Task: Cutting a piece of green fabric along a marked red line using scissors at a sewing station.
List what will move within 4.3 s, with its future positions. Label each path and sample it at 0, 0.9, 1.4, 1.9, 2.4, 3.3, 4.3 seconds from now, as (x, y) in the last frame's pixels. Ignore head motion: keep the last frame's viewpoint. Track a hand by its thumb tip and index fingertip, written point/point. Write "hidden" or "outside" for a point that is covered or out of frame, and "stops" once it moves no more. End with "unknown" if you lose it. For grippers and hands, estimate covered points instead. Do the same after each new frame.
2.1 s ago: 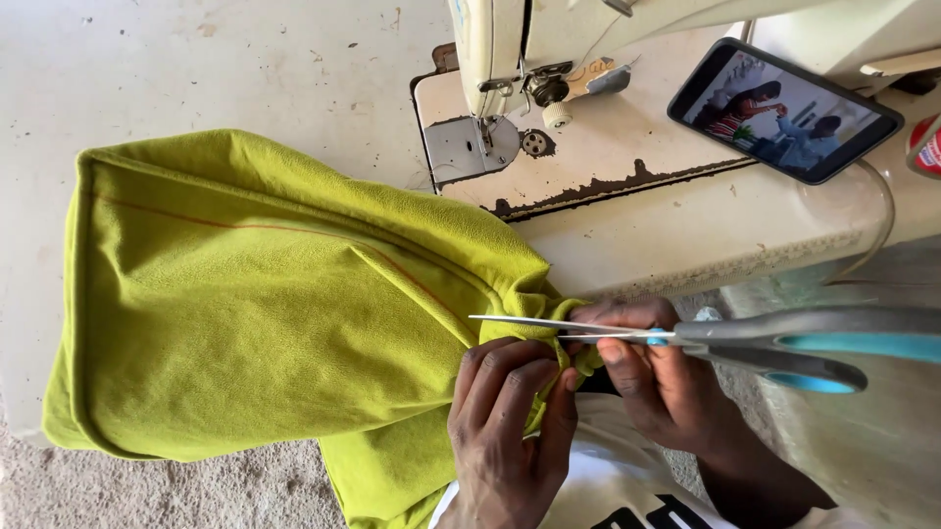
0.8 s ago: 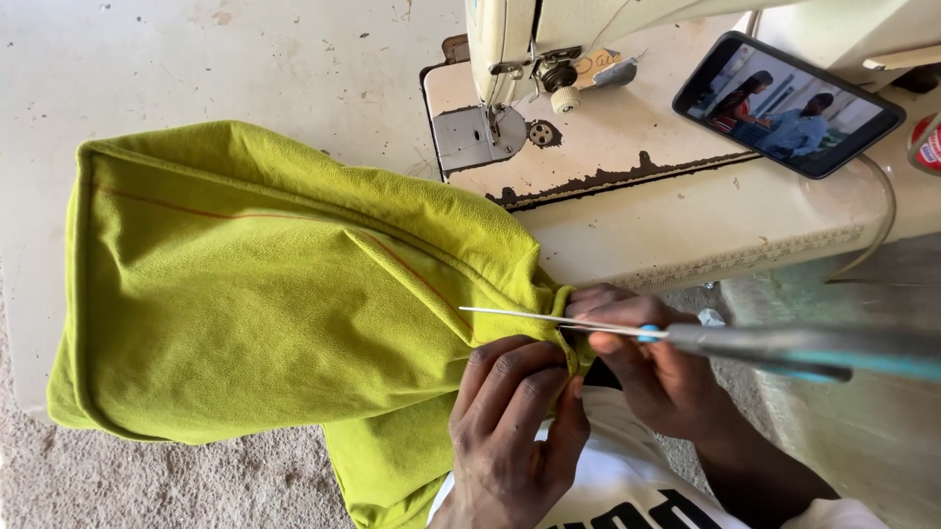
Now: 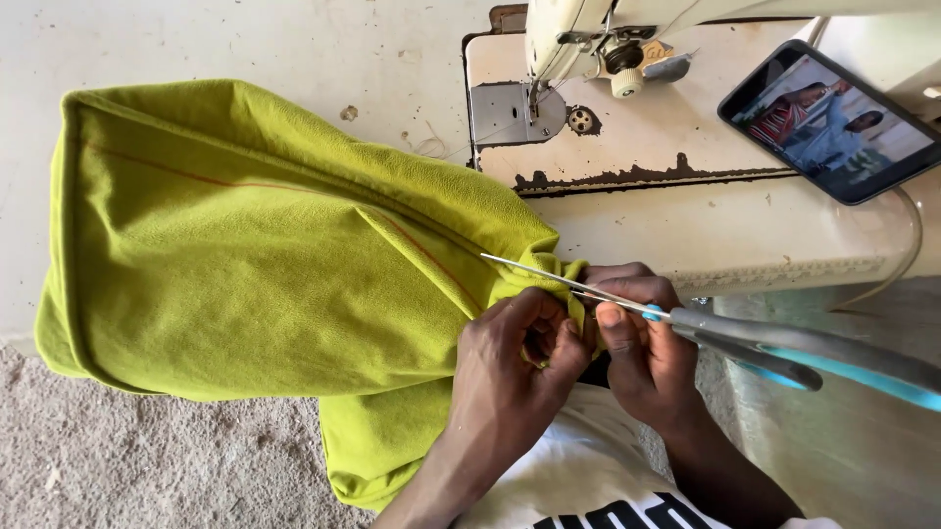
lime green fabric garment: (309, 272) (322, 274) (333, 280) (329, 289) (321, 288) (310, 297) (304, 286)
grey and teal scissors: (684, 320) (721, 365) (755, 423) (735, 423) (682, 437) (663, 434) (661, 414)
left hand: (579, 329)/(558, 344) (591, 309)/(572, 328) (592, 311)/(579, 313) (605, 334)/(594, 337) (591, 354)/(579, 372) (576, 359)/(571, 384) (576, 354)/(546, 363)
right hand: (611, 312)/(602, 292) (650, 328)/(661, 298) (683, 392)/(697, 376) (655, 373)/(675, 356) (626, 376)/(640, 350) (613, 401)/(623, 370) (601, 379)/(594, 347)

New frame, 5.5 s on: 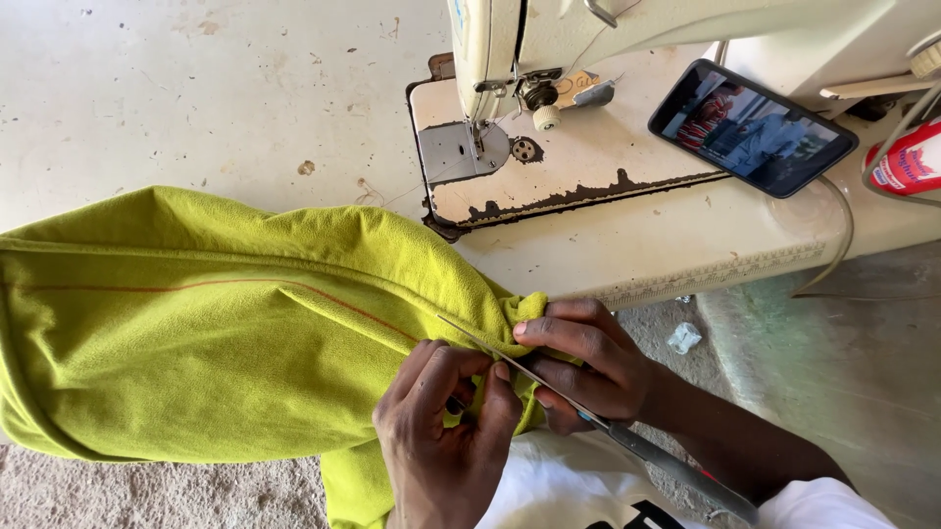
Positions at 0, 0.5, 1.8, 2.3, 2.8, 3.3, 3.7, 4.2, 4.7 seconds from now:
lime green fabric garment: (257, 341) (258, 340) (255, 341) (258, 341) (264, 341) (260, 342) (256, 353) (250, 349) (247, 357)
grey and teal scissors: (606, 426) (601, 424) (600, 422) (596, 424) (600, 414) (604, 414) (606, 420) (586, 430) (613, 416)
left hand: (499, 365)/(495, 388) (499, 365)/(495, 391) (500, 370)/(494, 392) (498, 369)/(497, 396) (507, 369)/(493, 391) (503, 366)/(495, 368) (501, 372)/(494, 385) (487, 375)/(484, 401) (494, 383)/(491, 403)
right hand: (543, 401)/(524, 356) (542, 397)/(524, 356) (542, 399)/(532, 361) (536, 380)/(553, 372) (542, 382)/(550, 367) (542, 385)/(550, 366) (553, 399)/(551, 368) (521, 383)/(543, 378) (545, 390)/(556, 372)

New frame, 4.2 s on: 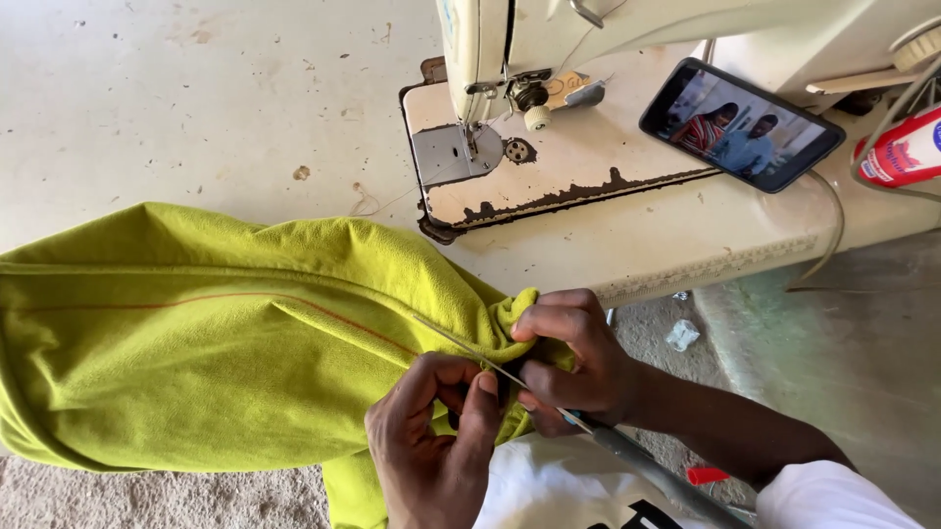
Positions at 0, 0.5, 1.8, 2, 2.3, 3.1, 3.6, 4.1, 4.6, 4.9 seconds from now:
lime green fabric garment: (253, 353) (251, 360) (258, 369) (249, 367) (254, 361) (263, 370) (257, 372) (244, 378) stops
grey and teal scissors: (588, 426) (614, 412) (600, 430) (602, 429) (594, 424) (576, 425) (572, 429) (594, 433) stops
left hand: (488, 374)/(486, 400) (495, 380)/(493, 400) (502, 384)/(500, 423) (500, 403)/(507, 443) (485, 384)/(475, 415) (489, 350)/(479, 389) (483, 360)/(482, 393) (481, 366)/(485, 392) (483, 368)/(485, 408) (481, 370)/(481, 410)
right hand: (522, 381)/(544, 376) (546, 387)/(557, 369) (527, 381)/(550, 374) (533, 396)/(542, 378) (525, 374)/(532, 373) (518, 368)/(513, 349) (516, 388)/(503, 355) (534, 401)/(517, 370) (535, 385)/(541, 378) (539, 394)/(546, 377)

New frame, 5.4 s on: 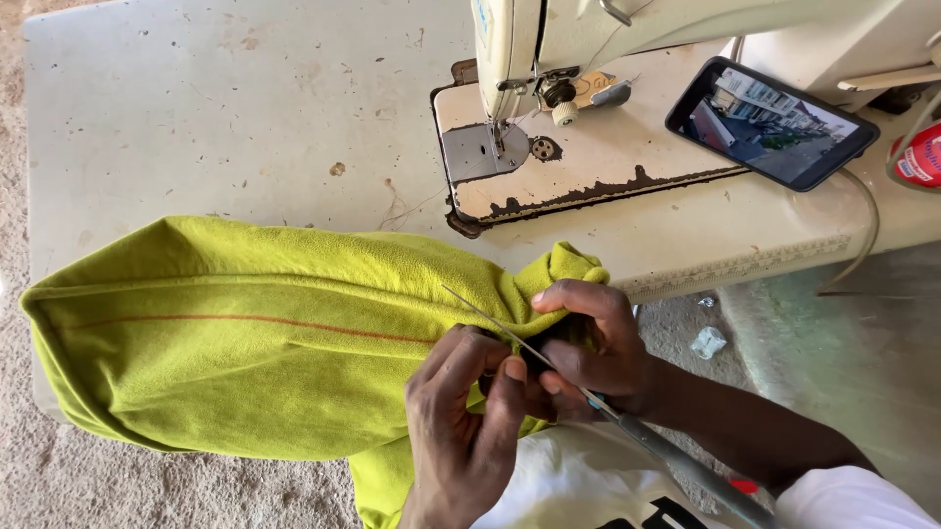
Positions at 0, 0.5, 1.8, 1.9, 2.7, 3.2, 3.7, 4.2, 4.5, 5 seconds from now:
grey and teal scissors: (612, 414) (627, 415) (637, 429) (648, 424) (630, 421) (618, 455) (600, 437) (597, 432) stops
left hand: (515, 362)/(512, 392) (534, 369)/(502, 406) (511, 379)/(481, 430) (511, 382)/(480, 432) (500, 387)/(490, 373) (500, 361)/(492, 397) (493, 367)/(476, 417) (492, 370)/(477, 402) (495, 361)/(483, 405) (490, 362)/(475, 411)
right hand: (546, 337)/(548, 302) (572, 380)/(557, 350) (570, 384)/(578, 366) (583, 384)/(586, 362) (568, 381)/(570, 361) (552, 392)/(565, 387) (537, 387)/(531, 379) (535, 378)/(535, 375) stops

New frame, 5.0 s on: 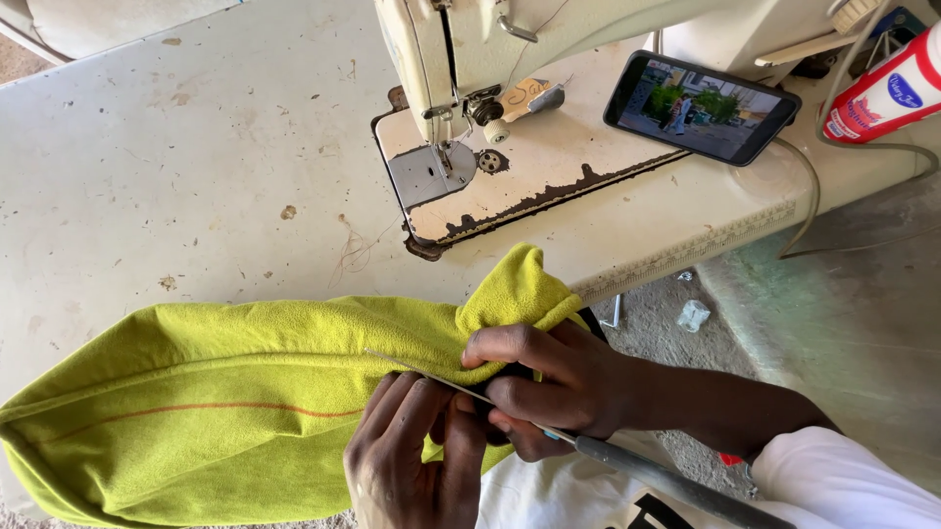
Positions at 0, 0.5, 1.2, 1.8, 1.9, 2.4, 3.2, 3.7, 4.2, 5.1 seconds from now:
lime green fabric garment: (257, 411) (261, 411) (252, 416) (246, 413) (245, 412) (253, 407) (264, 415) (266, 414) (261, 411) (273, 429)
grey and teal scissors: (573, 441) (574, 439) (571, 444) (569, 439) (570, 436) (567, 423) (573, 428) (576, 424) (574, 421) (583, 418)
left hand: (458, 393)/(451, 445) (458, 391)/(448, 447) (449, 398)/(455, 430) (449, 399)/(462, 414) (453, 396)/(454, 432) (480, 384)/(462, 401) (463, 385)/(464, 419) (464, 384)/(463, 423) (469, 381)/(469, 407) (467, 377)/(462, 417)
right hand: (501, 399)/(514, 398) (506, 397)/(514, 397) (498, 403)/(517, 401) (485, 406)/(510, 398) (497, 399)/(518, 397) (497, 384)/(508, 383) (504, 389)/(519, 390) (507, 384)/(516, 387) (504, 386)/(510, 377) (520, 389)/(518, 363)

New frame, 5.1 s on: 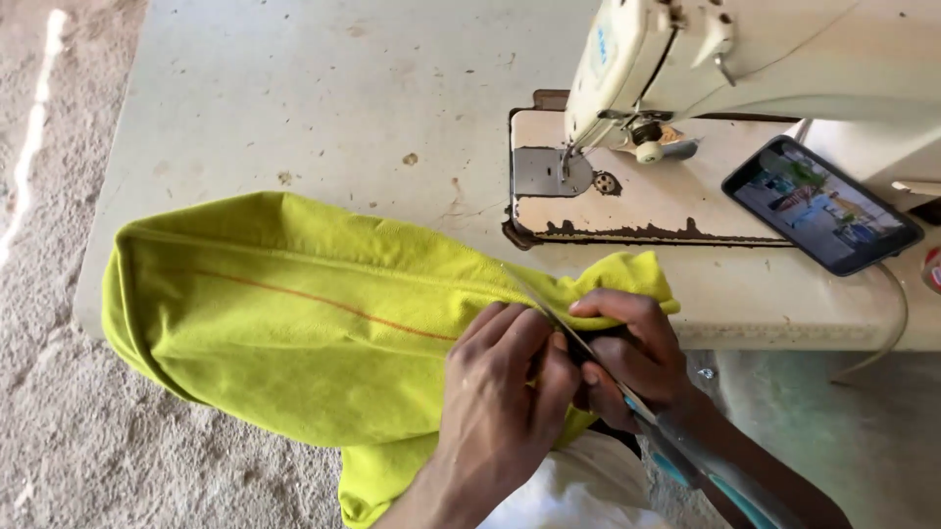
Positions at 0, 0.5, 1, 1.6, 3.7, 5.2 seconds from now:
grey and teal scissors: (644, 417) (679, 425) (653, 402) (665, 413) (642, 371) (668, 396)
left hand: (559, 338)/(539, 374) (537, 353)/(535, 379) (555, 338)/(537, 352) (548, 341)/(543, 359) (657, 144)/(718, 121) (537, 328)/(506, 369)
right hand: (594, 370)/(586, 352) (605, 376)/(613, 374) (594, 358)/(588, 356) (606, 374)/(611, 373) (578, 330)/(590, 338) (609, 357)/(604, 354)

